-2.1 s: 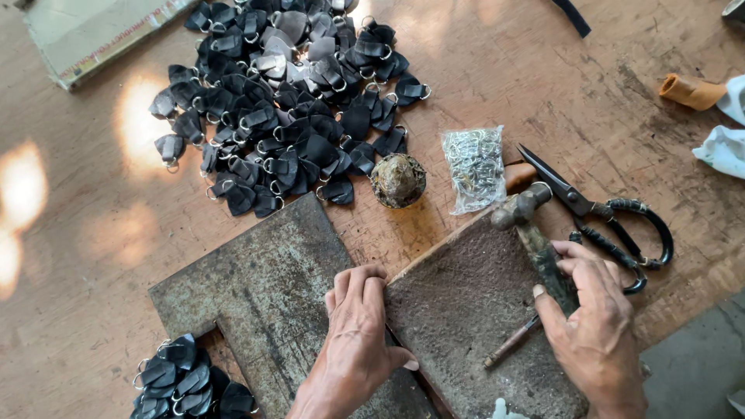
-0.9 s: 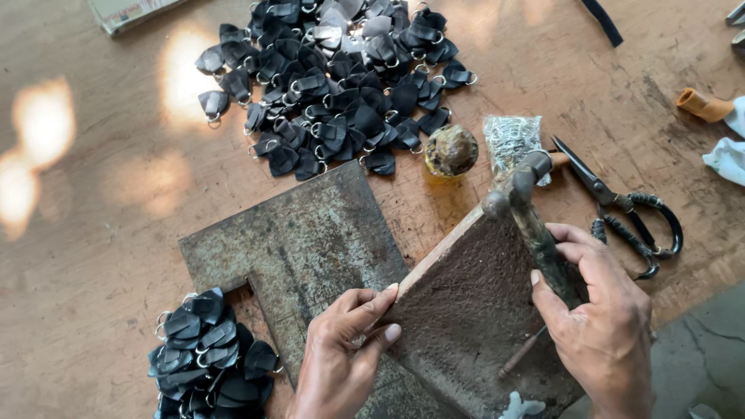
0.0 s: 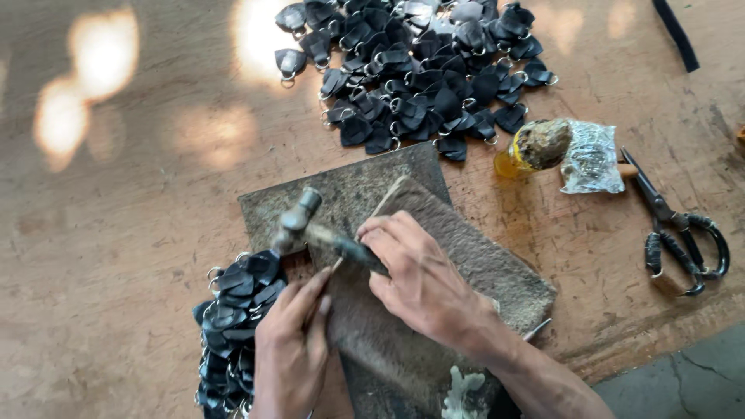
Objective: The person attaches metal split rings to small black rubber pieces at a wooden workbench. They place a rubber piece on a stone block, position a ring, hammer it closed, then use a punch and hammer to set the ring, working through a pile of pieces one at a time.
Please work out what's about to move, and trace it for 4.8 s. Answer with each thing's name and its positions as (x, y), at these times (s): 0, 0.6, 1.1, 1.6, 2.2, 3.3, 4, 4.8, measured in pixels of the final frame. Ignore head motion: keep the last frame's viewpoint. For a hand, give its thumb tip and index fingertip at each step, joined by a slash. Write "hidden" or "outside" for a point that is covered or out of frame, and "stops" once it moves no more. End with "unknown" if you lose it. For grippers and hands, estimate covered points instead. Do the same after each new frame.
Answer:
ball-peen hammer with wooden handle: (363, 256) (507, 256) (538, 290) (580, 310) stops
square stone slab with a white blob: (433, 297) (417, 280) (429, 288) (408, 276) (414, 274) (412, 269) (442, 280) (490, 303)
thin metal punch: (536, 331) (472, 310) (420, 293) (369, 246) (340, 243) (331, 243) (352, 254) (389, 405)
left hand: (326, 308)/(329, 278) (474, 343)/(477, 318) (389, 309)/(393, 311) (350, 267)/(348, 264) (336, 283)/(344, 272) (339, 280)/(328, 250) (346, 293)/(351, 264) (392, 391)/(396, 405)
right hand: (377, 271)/(367, 245) (486, 255)/(488, 236) (508, 282)/(517, 265) (563, 287)/(567, 274) (521, 277)/(541, 242) (368, 221)/(382, 170) (402, 210)/(444, 175) (531, 231)/(566, 233)

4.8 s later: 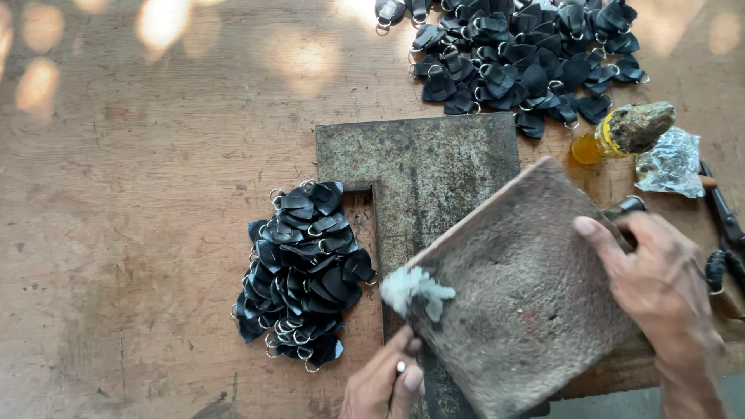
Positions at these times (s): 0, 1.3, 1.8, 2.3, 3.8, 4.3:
square stone slab with a white blob: (524, 291) (481, 269) (451, 237) (446, 254) stops
thin metal punch: (398, 372) (372, 279) (346, 222) (347, 268) (484, 171) (297, 159)
left hand: (417, 348)/(413, 367) (384, 274)/(381, 272) (366, 228)/(363, 201) (368, 259)/(362, 230) (453, 175)/(467, 180) (317, 183)/(306, 173)
right hand: (581, 229)/(613, 241) (572, 302)/(589, 303) (483, 320)/(538, 252) (493, 322)/(529, 253) (489, 281)/(514, 229) (595, 283)/(646, 254)

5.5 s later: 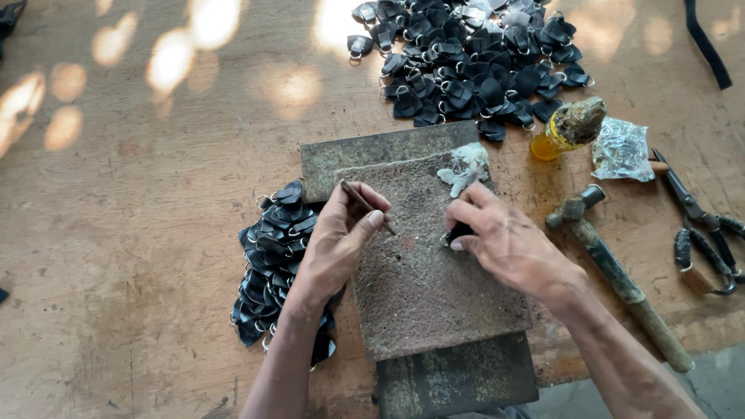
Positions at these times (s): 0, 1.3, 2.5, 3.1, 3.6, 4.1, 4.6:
ball-peen hammer with wooden handle: (612, 271) (612, 271) (612, 271) (612, 271) (612, 271) (615, 263) (568, 286)
thin metal punch: (368, 207) (385, 193) (375, 194) (393, 192) (393, 202) (408, 203) (421, 205)
black rubber tab with metal ring: (459, 233) (412, 217) (407, 216) (412, 218) (415, 218) (417, 220) (419, 224)
left hand: (387, 218)/(382, 207) (402, 208)/(396, 203) (399, 210)/(397, 202) (406, 208)/(402, 204) (406, 216)/(409, 210) (413, 213)/(409, 209) (419, 213)/(418, 203)
right hand: (458, 246)/(452, 235) (536, 264)/(546, 233) (489, 296)/(494, 286) (609, 275)/(633, 256) (599, 274)/(629, 251) (598, 265)/(617, 245) (572, 303)/(563, 272)

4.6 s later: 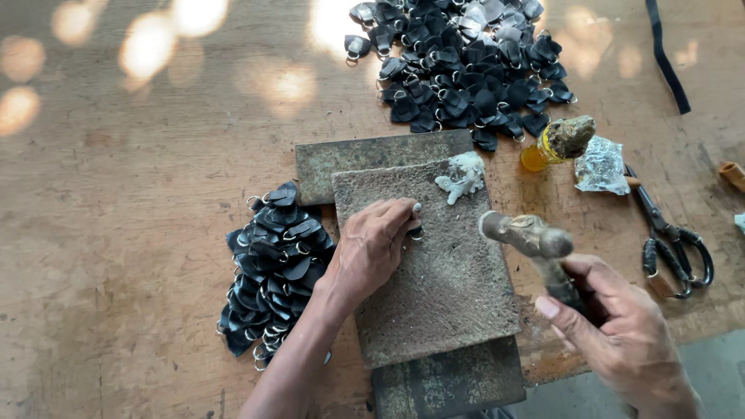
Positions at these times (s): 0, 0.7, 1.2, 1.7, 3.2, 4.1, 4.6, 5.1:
ball-peen hammer with wooden handle: (570, 297) (567, 274) outside (561, 224) (590, 205) (509, 241) (522, 253) (522, 253)
thin metal punch: (417, 212) (422, 204) (425, 203) (430, 200) (414, 203) (378, 192) (388, 202) (358, 190)
black rubber tab with metal ring: (414, 230) (415, 230) (415, 231) (416, 228) (411, 229) (404, 217) (404, 224) (394, 221)
left hand: (414, 219)/(414, 210) (414, 217)/(419, 205) (411, 221)/(419, 209) (409, 215)/(422, 203) (410, 216)/(413, 204) (396, 208)/(395, 198) (396, 215)/(394, 208) (376, 194)/(373, 191)
right hand: (556, 308)/(546, 278) (529, 273)/(520, 232) outside (539, 245)/(541, 226) (566, 230)/(560, 223) (483, 246)/(496, 207) (417, 223)/(411, 212) (415, 227)/(410, 218)

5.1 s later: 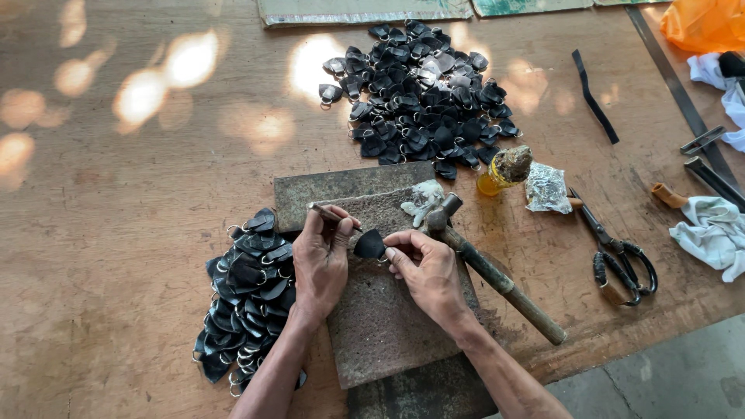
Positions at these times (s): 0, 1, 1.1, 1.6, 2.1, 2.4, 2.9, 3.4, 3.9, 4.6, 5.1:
ball-peen hammer with wooden handle: (489, 271) (480, 264) (479, 269) (547, 286) (545, 293) (545, 293) (545, 293) (545, 293) (545, 293) (555, 285) (591, 367)
thin metal punch: (334, 218) (334, 219) (334, 217) (338, 207) (323, 298) (334, 256) (342, 201) (349, 191) (372, 304) (384, 303) (405, 308)
black rubber tab with metal ring: (369, 246) (367, 244) (367, 244) (367, 244) (368, 248) (395, 312) (395, 315) (397, 316) (397, 330) (397, 326) (400, 335)
left hand: (350, 221)/(348, 219) (348, 220)/(341, 216) (348, 218)/(341, 217) (346, 214)/(344, 213) (341, 268)/(341, 266) (351, 266)/(347, 255) (350, 208)/(345, 213) (354, 205)/(350, 208) (391, 315)/(385, 311) (395, 317)/(388, 309) (406, 317)/(404, 307)
right hand: (390, 252)/(385, 244) (446, 267)/(471, 231) (453, 267)/(468, 247) (524, 279)/(534, 262) (359, 264)/(362, 224) (387, 337)/(391, 290) (386, 334)/(394, 291) (414, 371)/(423, 330) (430, 351)/(434, 296) (541, 274)/(545, 269) (589, 374)/(565, 341)

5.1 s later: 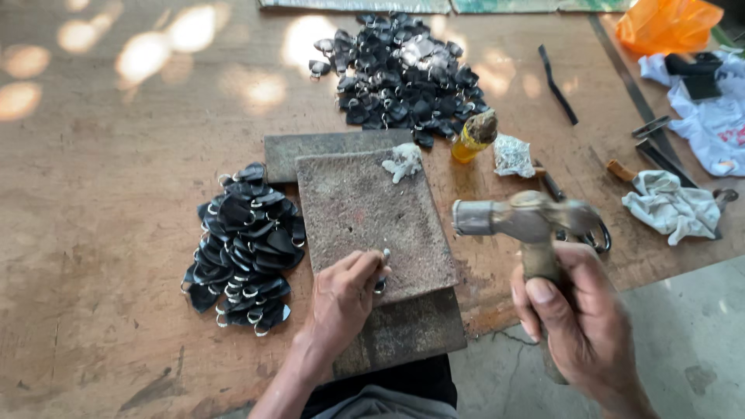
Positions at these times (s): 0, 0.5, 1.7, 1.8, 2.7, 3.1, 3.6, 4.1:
ball-peen hammer with wooden handle: (542, 274) (566, 266) (448, 261) stops
thin metal punch: (384, 257) (390, 259) (323, 256) (330, 261) (314, 253) (314, 251) (308, 250) (307, 255)
black rubber tab with metal ring: (380, 284) (381, 282) (372, 276) (372, 276) (365, 272) (366, 271) (363, 279) (370, 266)
left hand: (385, 266)/(384, 256) (387, 268)/(387, 258) (345, 259)/(343, 256) (342, 265)/(338, 256) (350, 267)/(325, 263) stops
right hand: (542, 285)/(524, 264) (551, 271)/(537, 266) (412, 264)/(415, 230) (391, 285)/(396, 257) (371, 301)/(380, 252) (375, 291)/(379, 251) (374, 282)/(372, 261) (376, 273)/(372, 263)

